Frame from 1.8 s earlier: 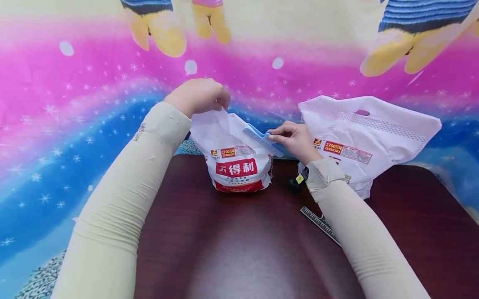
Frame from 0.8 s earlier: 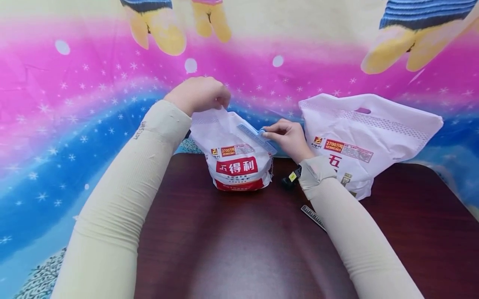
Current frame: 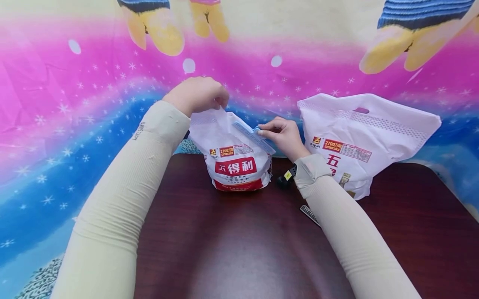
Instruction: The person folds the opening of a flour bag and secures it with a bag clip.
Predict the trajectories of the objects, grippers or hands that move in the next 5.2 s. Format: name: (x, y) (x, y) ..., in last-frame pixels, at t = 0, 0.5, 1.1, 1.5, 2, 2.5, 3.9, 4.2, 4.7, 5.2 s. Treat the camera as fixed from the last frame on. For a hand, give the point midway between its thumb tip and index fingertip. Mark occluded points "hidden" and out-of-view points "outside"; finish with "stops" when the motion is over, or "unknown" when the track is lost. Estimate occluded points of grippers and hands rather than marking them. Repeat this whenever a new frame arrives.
left hand: (224, 110) (224, 111) (225, 111) (224, 111) (227, 112) (226, 112) (224, 112) (224, 111) (230, 110) (249, 108)
right hand: (261, 130) (260, 129) (260, 130) (260, 130) (261, 130) (261, 131) (269, 137) (275, 140) (291, 146) (314, 148)

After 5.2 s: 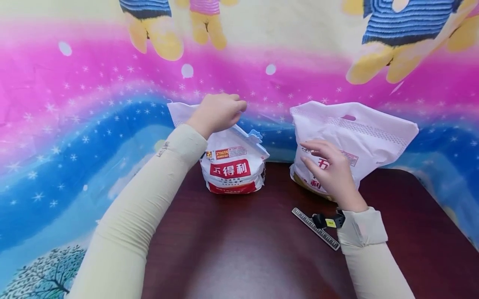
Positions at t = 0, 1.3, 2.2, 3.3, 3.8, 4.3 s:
left hand: (244, 112) (304, 112) (323, 113) (350, 112) (358, 107) (364, 116)
right hand: (305, 151) (370, 146) (406, 148) (389, 157) (387, 157) (389, 154)

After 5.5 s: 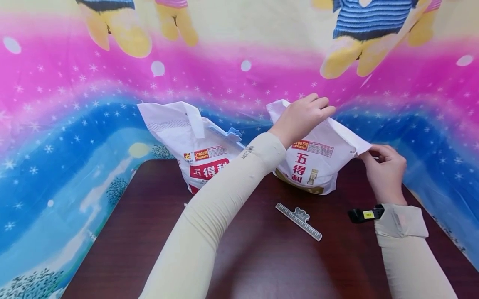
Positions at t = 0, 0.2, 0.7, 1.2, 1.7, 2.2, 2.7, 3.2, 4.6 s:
left hand: (332, 116) (331, 117) (329, 119) (328, 120) (329, 118) (339, 117) (345, 127) (347, 130) (338, 123)
right hand: (364, 144) (368, 144) (370, 130) (351, 136) (346, 139) (346, 138) (346, 137) (345, 137) (355, 145)

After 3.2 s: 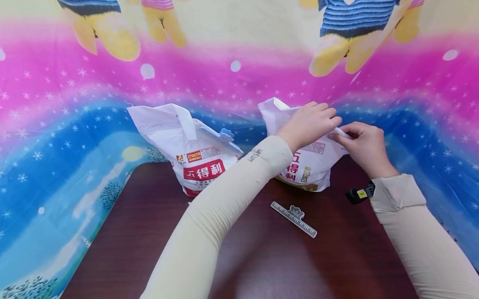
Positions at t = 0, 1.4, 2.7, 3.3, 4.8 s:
left hand: (336, 127) (327, 121) (319, 116) stops
right hand: (335, 134) (345, 141) (344, 141) (346, 141) (315, 183)

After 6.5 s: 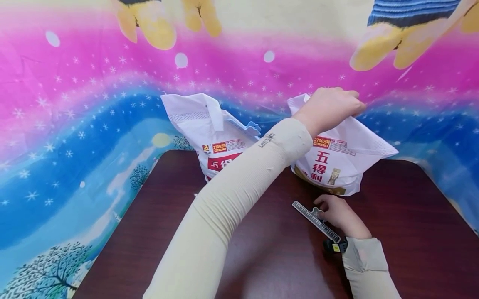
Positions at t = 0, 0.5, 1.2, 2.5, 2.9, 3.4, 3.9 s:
grey bag clip: (317, 220) (316, 220) (316, 221) (316, 220) (316, 219) (316, 215) (315, 206)

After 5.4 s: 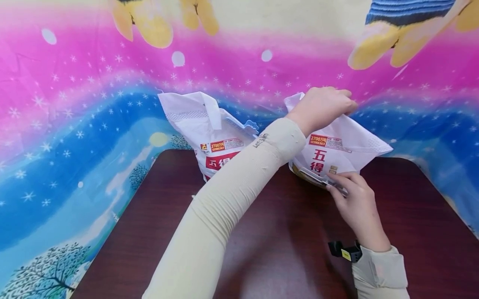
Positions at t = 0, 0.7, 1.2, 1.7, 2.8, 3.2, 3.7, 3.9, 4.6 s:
grey bag clip: (323, 180) (331, 175) (339, 169) (350, 161) (367, 142) (369, 136) (368, 134) (367, 133) (364, 131)
right hand: (331, 182) (339, 175) (348, 169) (359, 162) (385, 141) (386, 136) (383, 133) (382, 132) (378, 129)

